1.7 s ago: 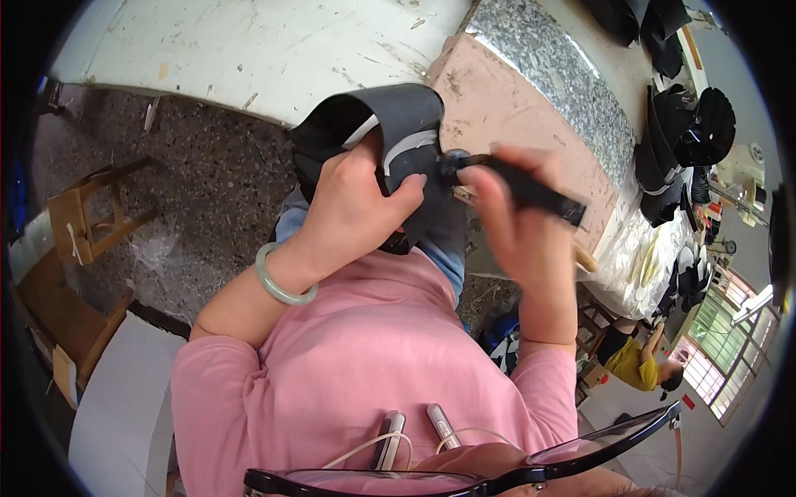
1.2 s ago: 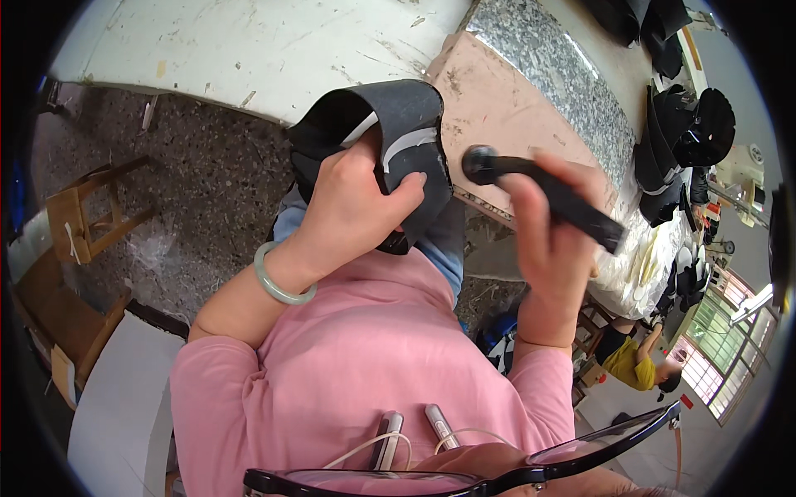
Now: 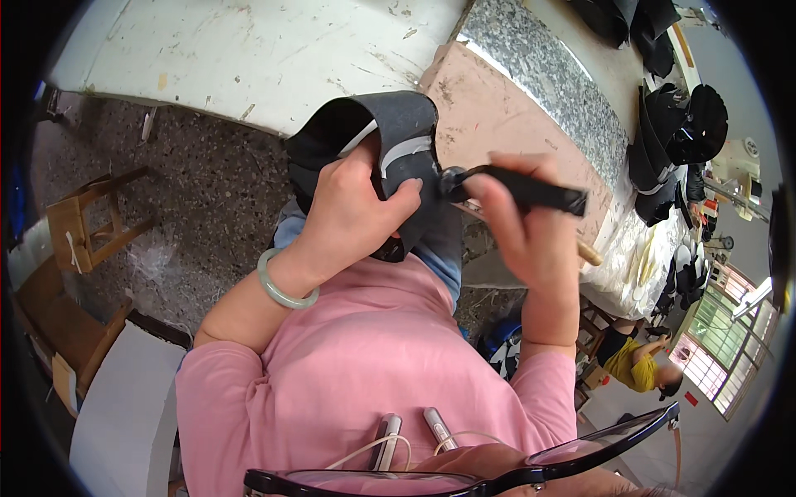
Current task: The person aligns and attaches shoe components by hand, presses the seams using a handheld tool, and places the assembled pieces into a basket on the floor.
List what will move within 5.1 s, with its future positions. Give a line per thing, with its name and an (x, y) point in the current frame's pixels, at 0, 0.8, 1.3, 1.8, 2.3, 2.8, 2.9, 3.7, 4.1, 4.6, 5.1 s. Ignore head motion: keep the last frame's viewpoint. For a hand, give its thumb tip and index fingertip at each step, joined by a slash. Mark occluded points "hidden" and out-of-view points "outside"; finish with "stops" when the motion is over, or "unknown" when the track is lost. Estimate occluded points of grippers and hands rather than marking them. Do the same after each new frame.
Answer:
wooden-handled hammer: (522, 195) (558, 129) (566, 164) stops
black shoe upper with grey stripe: (371, 149) (400, 190) (439, 226) (495, 227) (532, 337) (727, 221) (756, 190) (702, 122) hidden hidden hidden
stack of black shoe uppers: (678, 128) (678, 128) (678, 128) (678, 128) (678, 128) (678, 128) (678, 128) (669, 123) (714, 161) (669, 85) outside
left hand: (416, 184)/(401, 150) (388, 168)/(419, 177) (441, 199)/(450, 170) (492, 172)/(511, 184) (495, 335)/(503, 318) (480, 115)/(484, 96) (461, 106)/(462, 88) (446, 117)/(447, 108) (470, 115)/(471, 93) (576, 52)/(617, 75) (398, 13)/(475, 27)
right hand: (477, 188)/(505, 164) (558, 93)/(558, 125) (487, 213)/(461, 209) (549, 247)/(521, 247) (569, 353)/(619, 307) (741, 282)/(743, 274) (757, 233)/(755, 236) (632, 143)/(650, 143) (713, 177)/(714, 183) (603, 260)/(637, 228) (694, 216)/(712, 225)

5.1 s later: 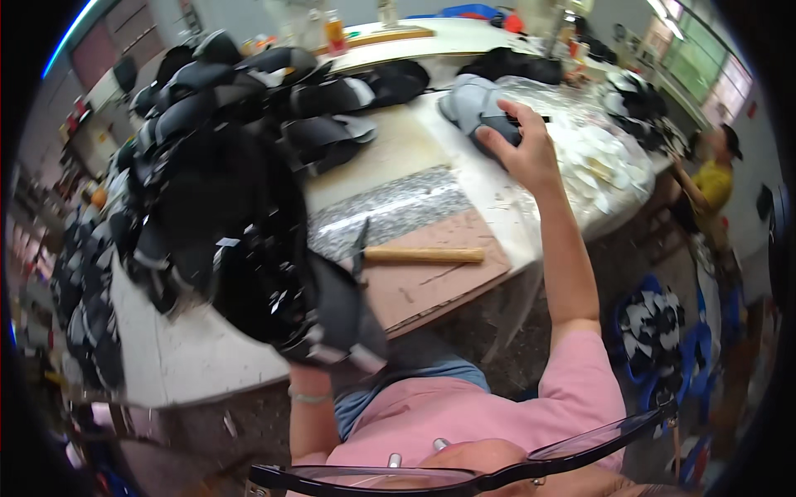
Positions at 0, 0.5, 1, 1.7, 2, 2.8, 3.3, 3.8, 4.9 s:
stack of black shoe uppers: (255, 255) (191, 312) (185, 320) (224, 349) (246, 360) (292, 485) outside outside outside
stack of grey-toed shoe uppers with strap: (479, 114) (486, 117) (486, 117) (477, 59) (371, 160) (226, 388) (246, 473) outside outside
left hand: (264, 303)/(291, 274) (269, 322)/(290, 304) (272, 328)/(292, 311) (260, 380)/(272, 353) (252, 419)/(253, 381) outside/(299, 493) outside outside outside
right hand: (481, 147)/(503, 116) (479, 143)/(493, 114) (478, 137)/(498, 114) (520, 73)/(502, 66) (454, 180)/(415, 177) (291, 390)/(294, 400) (295, 446)/(303, 454) outside (338, 488)/(334, 478)

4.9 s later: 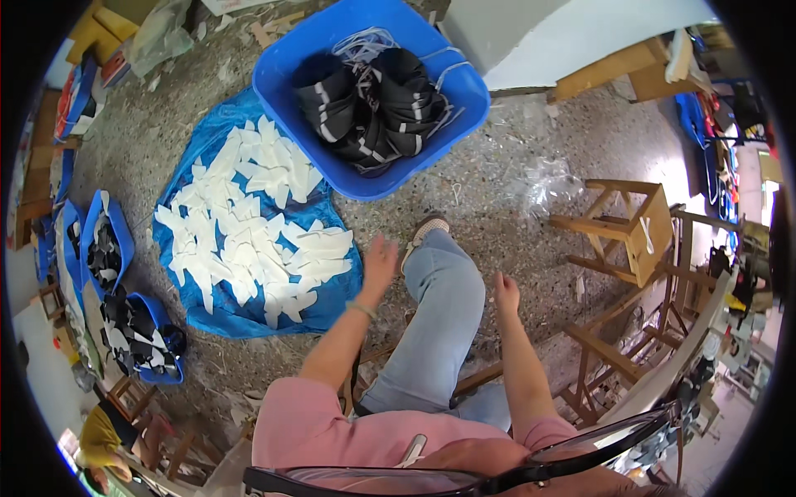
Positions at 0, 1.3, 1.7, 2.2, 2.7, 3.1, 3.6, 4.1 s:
left hand: (391, 246)/(379, 236) (489, 337)/(490, 327) (496, 327)/(488, 312) (508, 326)/(512, 313) (524, 294)/(515, 277) (526, 305)/(518, 292) (505, 288)/(497, 279) (503, 330)/(492, 317)
right hand: (494, 275)/(494, 281) (479, 496)/outside outside outside (460, 496)/(481, 495) (516, 472)/(543, 472) (513, 470)/(540, 466) (503, 464)/(527, 458)

